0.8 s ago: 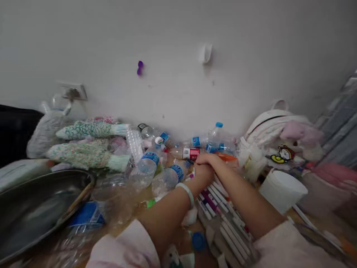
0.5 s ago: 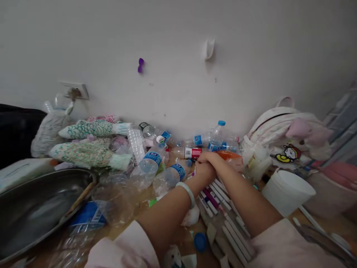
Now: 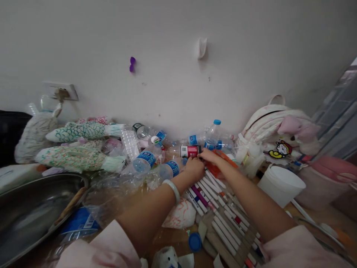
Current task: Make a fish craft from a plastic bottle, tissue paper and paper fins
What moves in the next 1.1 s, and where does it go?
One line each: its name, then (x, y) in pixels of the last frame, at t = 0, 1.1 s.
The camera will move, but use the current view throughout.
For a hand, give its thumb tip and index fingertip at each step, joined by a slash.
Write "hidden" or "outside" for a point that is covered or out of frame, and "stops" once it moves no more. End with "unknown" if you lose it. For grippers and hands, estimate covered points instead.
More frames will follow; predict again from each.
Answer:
left hand: (205, 171)/(202, 167) (201, 179)/(199, 174)

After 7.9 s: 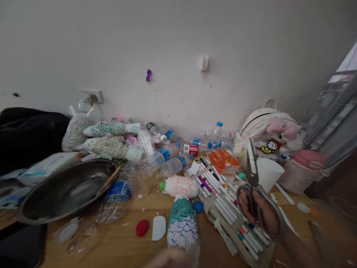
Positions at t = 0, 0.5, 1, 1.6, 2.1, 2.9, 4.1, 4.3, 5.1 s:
large metal scissors: hidden (220, 188) (219, 197) (218, 209) (213, 210) (202, 211) (199, 212) stops
clear cut plastic bottle piece: hidden (162, 170) (164, 178) (155, 175) (162, 172) (157, 175) (155, 176) stops

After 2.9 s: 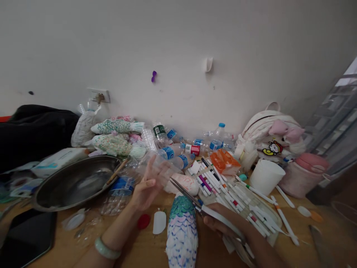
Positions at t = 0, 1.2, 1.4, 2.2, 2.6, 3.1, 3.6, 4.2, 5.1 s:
left hand: (155, 178)/(156, 156) (151, 179)/(155, 156) (150, 179)/(155, 156) (149, 178)/(156, 158) (151, 179)/(157, 158) (150, 178)/(157, 158) (153, 178)/(158, 157) (160, 183)/(162, 158) (161, 187)/(160, 156)
right hand: (203, 221)/(210, 225) (196, 232)/(208, 225) (195, 230)/(207, 225) (197, 225)/(207, 225) (200, 225)/(209, 227) (195, 227)/(206, 228) (197, 232)/(205, 227) (199, 236)/(201, 228) (198, 234)/(204, 226)

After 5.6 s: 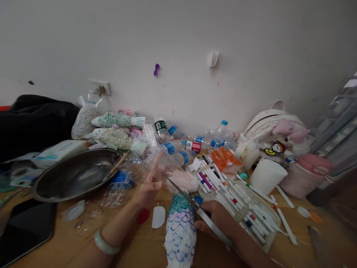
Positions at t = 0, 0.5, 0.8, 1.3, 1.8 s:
clear cut plastic bottle piece: (160, 165) (160, 163) (160, 163) (162, 163) (171, 169)
left hand: (162, 183)/(163, 154) (163, 183)/(164, 154) (164, 183)/(165, 154) (167, 181)/(165, 154) (174, 187)/(172, 156)
right hand: (192, 226)/(204, 223) (192, 222)/(206, 227) (192, 223)/(207, 227) (191, 225)/(203, 224) (205, 236)/(198, 223)

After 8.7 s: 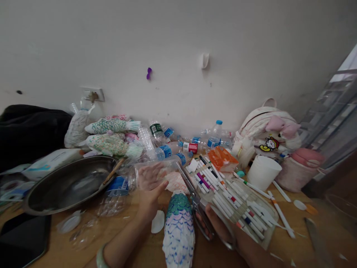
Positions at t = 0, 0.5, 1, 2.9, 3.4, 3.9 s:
clear cut plastic bottle piece: (156, 173) (155, 172) (153, 171) (149, 166) stops
left hand: (165, 181)/(149, 167) (162, 180)/(149, 164) (158, 180)/(149, 162) (159, 173)/(146, 157) (164, 178)/(148, 157) (165, 181)/(151, 156)
right hand: (203, 204)/(197, 224) (206, 206)/(202, 223) (205, 208)/(203, 225) (210, 212)/(197, 237) unknown

